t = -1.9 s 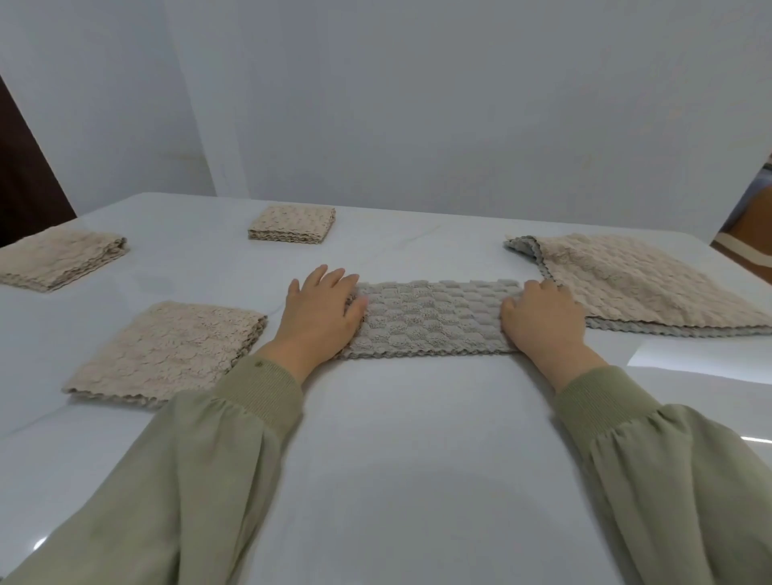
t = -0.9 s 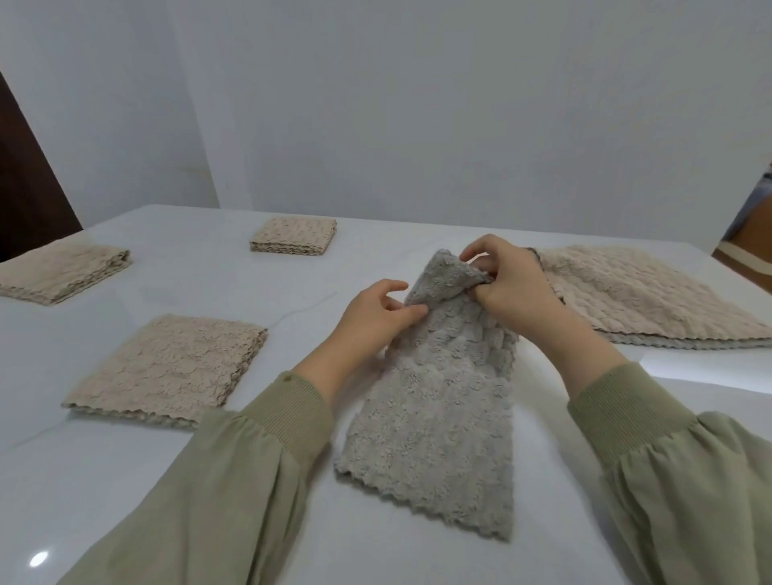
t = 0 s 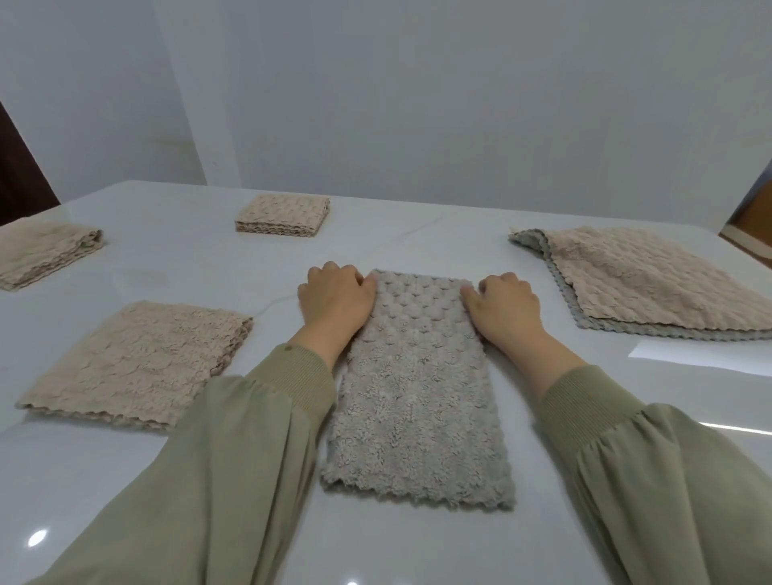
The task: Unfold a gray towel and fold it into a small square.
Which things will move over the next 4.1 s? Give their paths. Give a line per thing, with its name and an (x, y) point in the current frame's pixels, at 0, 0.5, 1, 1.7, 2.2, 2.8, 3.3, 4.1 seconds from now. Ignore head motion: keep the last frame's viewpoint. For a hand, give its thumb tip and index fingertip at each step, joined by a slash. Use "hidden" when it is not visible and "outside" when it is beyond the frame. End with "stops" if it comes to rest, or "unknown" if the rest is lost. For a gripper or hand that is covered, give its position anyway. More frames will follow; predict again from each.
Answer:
gray textured towel: (419, 372) (418, 375) (414, 372) (416, 370) (416, 371) (417, 349) (412, 350) (420, 318)
left hand: (369, 269)/(357, 279) (387, 278)/(378, 274) (373, 284)/(380, 246) (376, 282)/(381, 243) (397, 256)/(393, 255) (377, 217)/(379, 207) (366, 235)/(371, 231) (370, 281)/(378, 274)
right hand: (467, 281)/(485, 287) (460, 292)/(466, 289) (454, 283)/(466, 250) (456, 263)/(456, 282) (456, 267)/(459, 259) (473, 224)/(483, 197) (463, 236)/(464, 238) (471, 283)/(462, 276)

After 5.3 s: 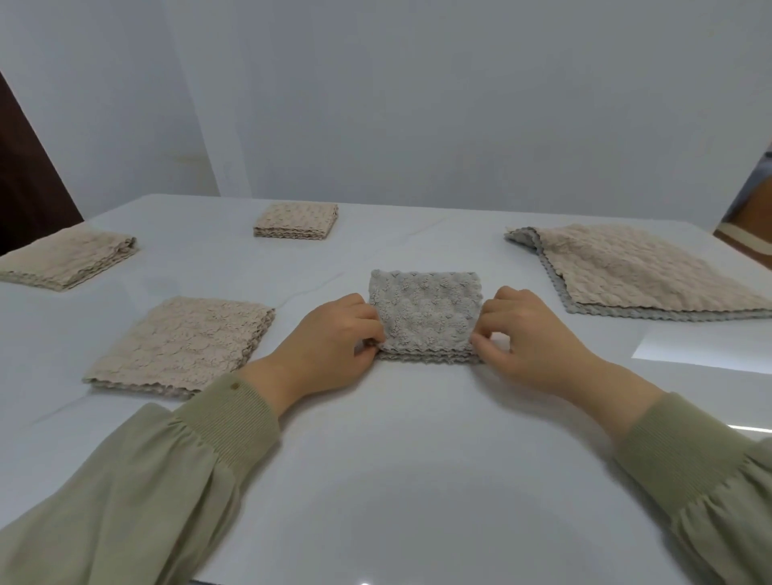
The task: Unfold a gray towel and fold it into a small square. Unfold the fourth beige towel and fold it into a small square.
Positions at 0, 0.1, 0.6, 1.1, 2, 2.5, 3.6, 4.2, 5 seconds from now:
gray textured towel: (426, 315) (425, 315) (410, 317) (411, 321) (418, 321) (430, 302) (489, 218) stops
beige textured towel: (636, 269) (636, 269) (636, 269) (636, 269) (636, 269) (636, 269) (636, 269) (636, 269) (654, 267)
left hand: (371, 344)/(375, 349) (370, 343)/(377, 348) (370, 266)/(370, 280) (374, 280)/(373, 258) (387, 301)/(384, 277) (401, 333)/(402, 304) (454, 255)/(442, 235) (453, 257)/(442, 247) (477, 285)/(471, 279)
right hand: (474, 329)/(484, 347) (469, 274)/(463, 294) (408, 298)/(416, 273) (409, 301)/(422, 276) (451, 298)/(458, 278) (426, 345)/(431, 324) (493, 233)/(493, 222) (469, 233)/(476, 218) (583, 260)/(585, 271)

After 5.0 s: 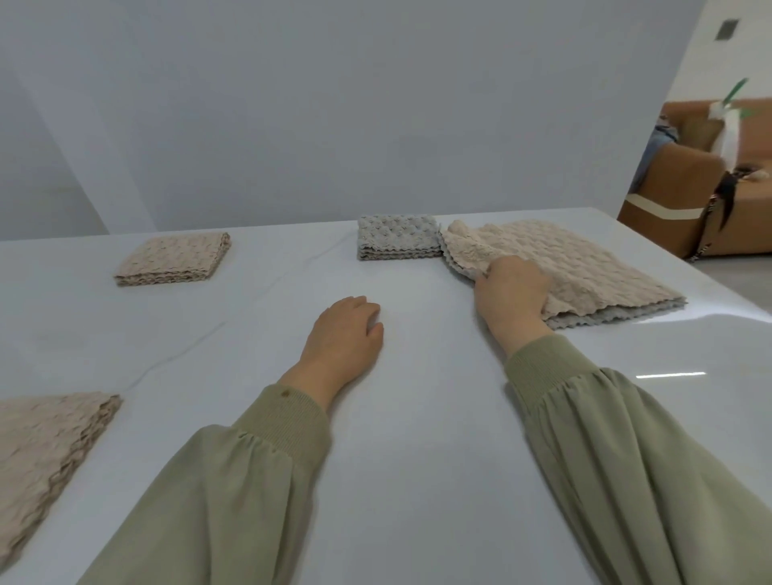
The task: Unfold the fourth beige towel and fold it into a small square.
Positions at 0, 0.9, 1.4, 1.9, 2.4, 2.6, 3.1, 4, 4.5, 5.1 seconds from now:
beige textured towel: (562, 265) (479, 256) (403, 321) (373, 326) (362, 327) (330, 324) (332, 328) (328, 386) (320, 378) (330, 374)
left hand: (377, 318)/(374, 307) (298, 302)/(314, 286) (265, 330)/(282, 321) (283, 368)/(297, 341) (248, 359)/(254, 359) (181, 342)/(197, 336) (288, 364)/(281, 380) (260, 358)/(263, 328) (299, 409)/(302, 354) (304, 436)/(309, 372)
right hand: (489, 270)/(493, 281) (411, 262)/(410, 233) (308, 377)/(335, 323) (334, 362)/(335, 333) (380, 347)/(374, 328) (374, 317)/(359, 293) (326, 378)/(344, 359) (359, 341)/(370, 304) (364, 355)/(390, 386) (374, 409)/(382, 348)

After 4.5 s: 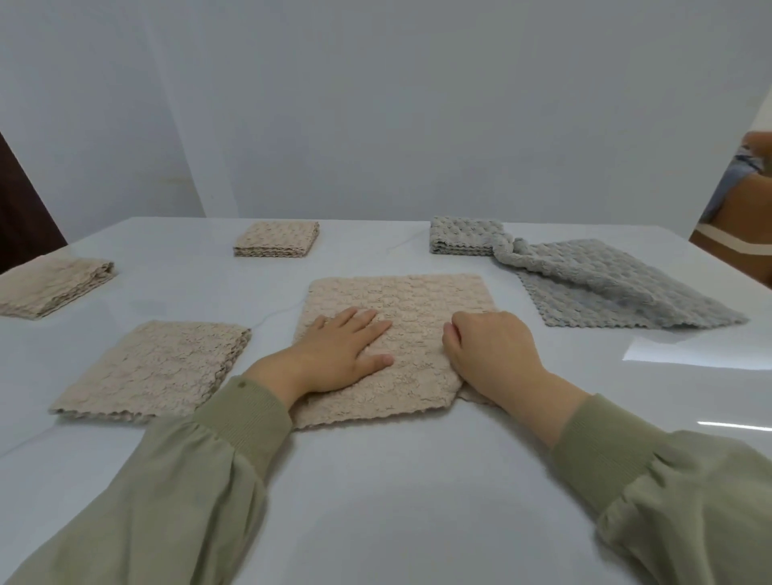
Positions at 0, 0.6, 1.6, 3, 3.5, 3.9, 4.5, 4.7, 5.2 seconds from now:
beige textured towel: (401, 341) (410, 342) (400, 347) (402, 354) (406, 351) (397, 284) (397, 296) (398, 299) (401, 308)
left hand: (391, 355)/(391, 316) (396, 374)/(398, 329) (353, 310)/(342, 280) (340, 278)/(327, 293) (306, 273)/(321, 277) (318, 259)/(325, 249) (338, 305)/(338, 286) (340, 305)/(338, 286) (336, 294)/(337, 300)
right hand: (450, 317)/(471, 342) (454, 361)/(459, 318) (446, 315)/(457, 286) (467, 287)/(461, 281) (482, 283)/(485, 286) (456, 251)/(446, 261) (464, 292)/(463, 284) (448, 304)/(450, 295) (464, 287)/(465, 292)

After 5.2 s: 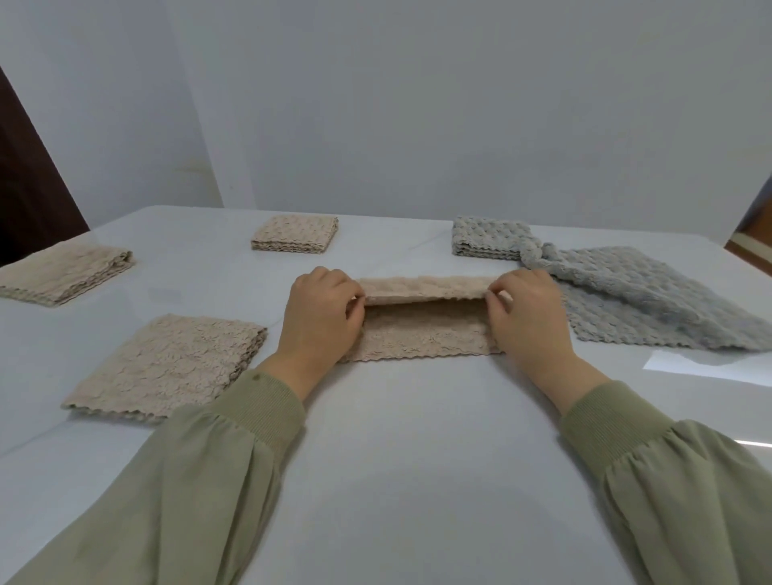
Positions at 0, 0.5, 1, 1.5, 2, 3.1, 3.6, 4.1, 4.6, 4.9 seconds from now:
beige textured towel: (425, 315) (421, 317) (424, 320) (431, 321) (430, 323) (430, 325) (428, 332) (427, 334) (433, 340) (441, 338)
left hand: (357, 296)/(358, 303) (364, 334)/(368, 336) (369, 352)/(375, 362) (411, 355)/(418, 313) (403, 363)/(418, 331) (375, 341)/(371, 354) (397, 292)/(397, 280) (388, 323)/(374, 294) (389, 296)/(372, 295) (453, 332)/(434, 297)
right hand: (492, 295)/(494, 301) (473, 334)/(473, 332) (484, 348)/(479, 353) (536, 316)/(546, 334) (542, 325)/(552, 332) (536, 312)/(545, 309) (451, 290)/(444, 281) (472, 307)/(479, 285) (479, 303)/(495, 299) (492, 306)/(509, 298)

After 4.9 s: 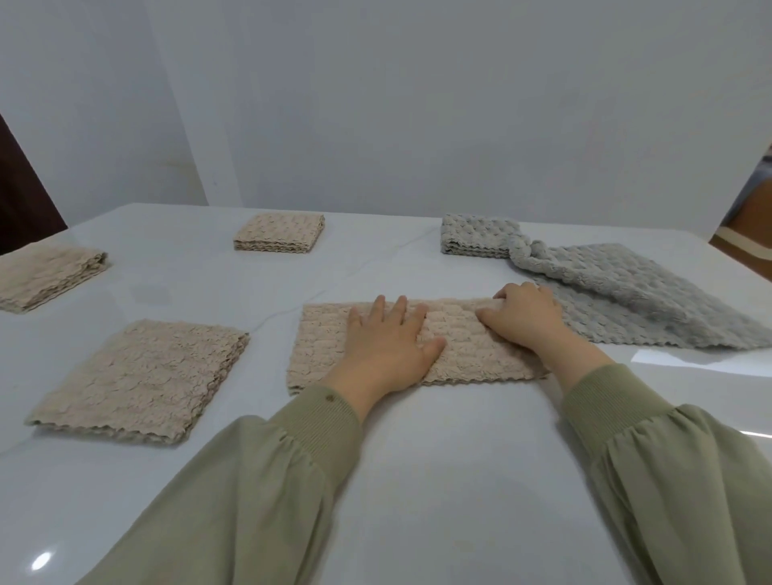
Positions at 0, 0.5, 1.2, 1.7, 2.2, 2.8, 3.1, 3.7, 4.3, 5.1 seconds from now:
beige textured towel: (428, 340) (425, 337) (427, 369) (437, 354) (438, 359) (420, 380) (416, 379) (422, 383) (420, 377) (415, 336)
left hand: (440, 334)/(422, 298) (387, 316)/(365, 290) (381, 312)/(371, 304) (463, 405)/(451, 399) (424, 347)/(422, 332) (392, 300)/(383, 308) (379, 314)/(370, 296) (365, 283)/(351, 291) (364, 276)/(363, 269) (353, 262)/(364, 255)
right hand: (480, 307)/(498, 297) (494, 291)/(489, 277) (524, 283)/(531, 280) (532, 320)/(535, 328) (541, 296)/(545, 303) (443, 315)/(436, 291) (433, 318)/(435, 299) (431, 290)/(443, 293) (429, 288)/(441, 276) (448, 262)/(432, 253)

